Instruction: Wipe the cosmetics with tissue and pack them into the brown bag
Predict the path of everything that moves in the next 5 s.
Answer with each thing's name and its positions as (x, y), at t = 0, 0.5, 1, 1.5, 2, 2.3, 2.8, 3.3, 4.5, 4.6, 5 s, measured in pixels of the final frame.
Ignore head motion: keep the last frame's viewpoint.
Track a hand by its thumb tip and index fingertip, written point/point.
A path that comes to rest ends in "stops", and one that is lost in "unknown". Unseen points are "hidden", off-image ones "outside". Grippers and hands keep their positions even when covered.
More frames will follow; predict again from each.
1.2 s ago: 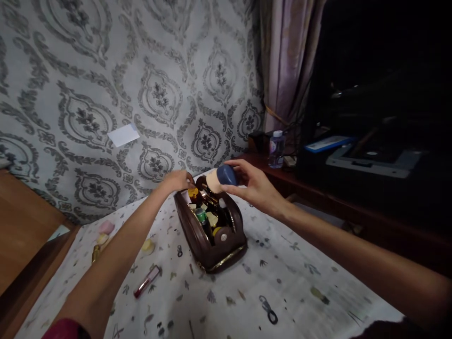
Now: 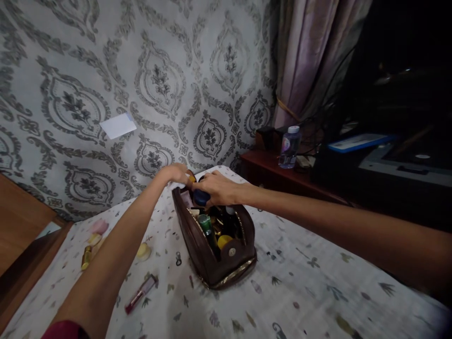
beige bottle with dark blue cap: (200, 198) (195, 194) (192, 190) stops
white tissue: hidden (167, 177) (178, 180) (196, 192) (190, 179) (177, 182) (176, 186) hidden hidden hidden hidden
pink and white cream tube: (120, 236) (120, 236) (120, 236) (120, 236) (120, 236) (120, 236) (120, 236) (120, 236) (120, 236) (120, 236) (130, 247)
small amber bottle with red cap: (191, 179) (184, 173) (195, 180) (201, 194) (201, 200) stops
left hand: (192, 187)/(188, 185) (183, 174)/(172, 172) (193, 183)/(183, 182) (202, 205)/(196, 196) (199, 187)/(194, 184) (184, 183)/(185, 185) (179, 185)/(181, 187) (182, 190)/(187, 185) (132, 199)/(135, 200) (121, 213)/(122, 213) (130, 234)/(128, 228)
right hand: (208, 205)/(195, 193) (198, 195)/(181, 186) (211, 194)/(201, 188) (212, 193)/(204, 191) (212, 195)/(202, 189) (207, 191)/(201, 187) (188, 192)/(182, 185) (196, 199)/(194, 199) (191, 192)/(197, 195) (187, 198)/(192, 202) (161, 315)/(160, 329)

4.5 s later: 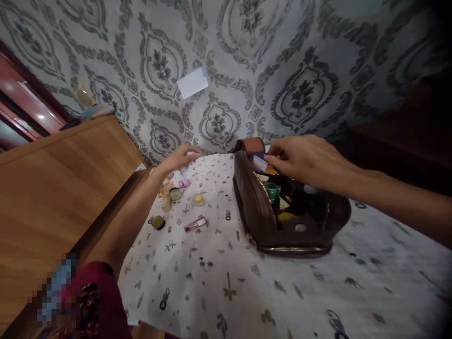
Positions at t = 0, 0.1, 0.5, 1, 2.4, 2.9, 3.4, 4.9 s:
white tissue: hidden hidden hidden (199, 220) hidden hidden (185, 238) (203, 228)
pink and white cream tube: (183, 185) (183, 185) (189, 195) (200, 212) (192, 261) (190, 257) (205, 249) (259, 154)
left hand: (200, 155)/(200, 157) (188, 165)/(188, 167) (191, 185)/(189, 180) (199, 219)/(203, 211) unknown
right hand: (265, 157)/(271, 162) (263, 160)/(267, 166) (221, 241)/(218, 249) (211, 232)/(214, 218) (210, 261)/(213, 248) (211, 261)/(210, 253) (211, 257)/(219, 241) (253, 156)/(255, 149)

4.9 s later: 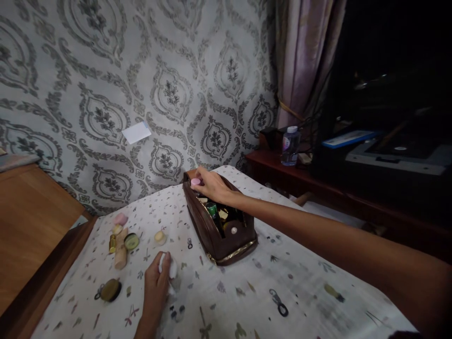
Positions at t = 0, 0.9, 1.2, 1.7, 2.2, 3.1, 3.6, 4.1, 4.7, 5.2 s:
white tissue: (166, 266) (169, 262) (170, 262) (170, 262) (170, 262) (117, 252) hidden hidden (180, 285) (185, 274)
left hand: (169, 253)/(166, 270) (174, 254)/(170, 271) (175, 255)/(171, 273) (175, 255)/(171, 272) (175, 255)/(171, 272) (118, 239)/(121, 243) (119, 217)/(115, 214) (125, 211)/(120, 208) (185, 285)/(184, 270) (187, 270)/(186, 268)
right hand: (194, 185)/(194, 179) (203, 193)/(200, 192) (196, 189)/(196, 190) (203, 194)/(203, 198) (202, 191)/(196, 192) (180, 288)/(176, 291) (179, 289)/(174, 293) (184, 289)/(175, 291) (185, 296)/(177, 273) (183, 302)/(181, 275)

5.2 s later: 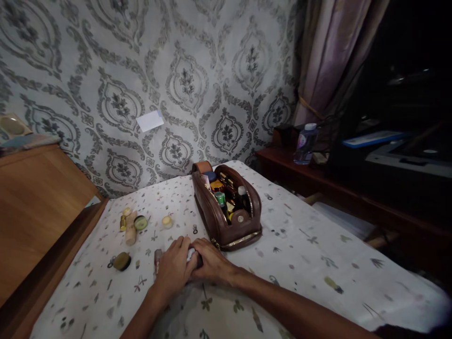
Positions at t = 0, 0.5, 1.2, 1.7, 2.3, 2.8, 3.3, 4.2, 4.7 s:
white tissue: (191, 254) (181, 256) (181, 257) (174, 265) (172, 259) (170, 276) (173, 268) (169, 258) (183, 262)
round pink jar: hidden (188, 263) (192, 256) (189, 266) (191, 256) (190, 269) (192, 254) (192, 257) (198, 254)
left hand: (193, 251)/(192, 249) (181, 242)/(184, 241) (180, 246)/(186, 242) (179, 241)/(186, 247) (174, 239)/(178, 243) (176, 251)/(180, 246) (170, 240)/(181, 239) (167, 243)/(173, 239) (194, 271)/(190, 240)
right hand: (188, 278)/(187, 256) (186, 282)/(182, 241) (185, 276)/(181, 248) (181, 290)/(175, 254) (179, 274)/(179, 246) (180, 289)/(170, 259) (179, 270)/(179, 247) (179, 259)/(183, 262) unknown

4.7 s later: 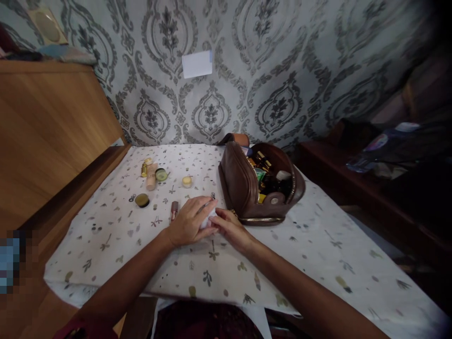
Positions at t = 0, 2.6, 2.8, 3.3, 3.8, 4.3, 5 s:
white tissue: (208, 218) hidden (196, 212) (192, 219) (196, 213) (197, 206) (201, 209)
round pink jar: (213, 217) (203, 211) (204, 213) (206, 215) (209, 214) (209, 218) (210, 221)

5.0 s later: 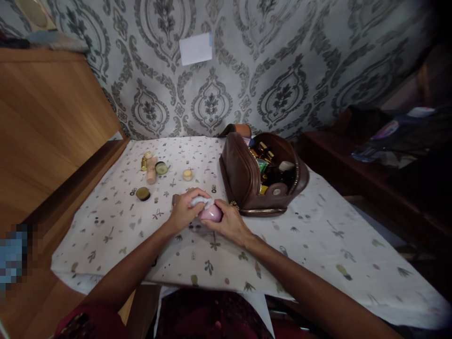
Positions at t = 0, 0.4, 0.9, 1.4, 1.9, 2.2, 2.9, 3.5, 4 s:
round pink jar: (211, 213) (214, 210) (213, 209) (212, 205) (216, 199) (215, 199) (208, 208) (210, 202) (211, 201)
left hand: (202, 204)/(209, 200) (205, 209)/(210, 209) (202, 204)/(208, 204) (199, 199)/(205, 196) (202, 201)/(208, 198) (202, 200)/(209, 197) (203, 196)/(204, 193) (215, 212)/(208, 186) (211, 206)/(211, 189)
right hand: (203, 220)/(208, 211) (202, 218)/(205, 207) (202, 217)/(205, 203) (203, 216)/(207, 199) (206, 212)/(210, 190) (208, 207)/(208, 193) (213, 199)/(207, 195) (216, 195)/(207, 200) (216, 194)/(209, 201)

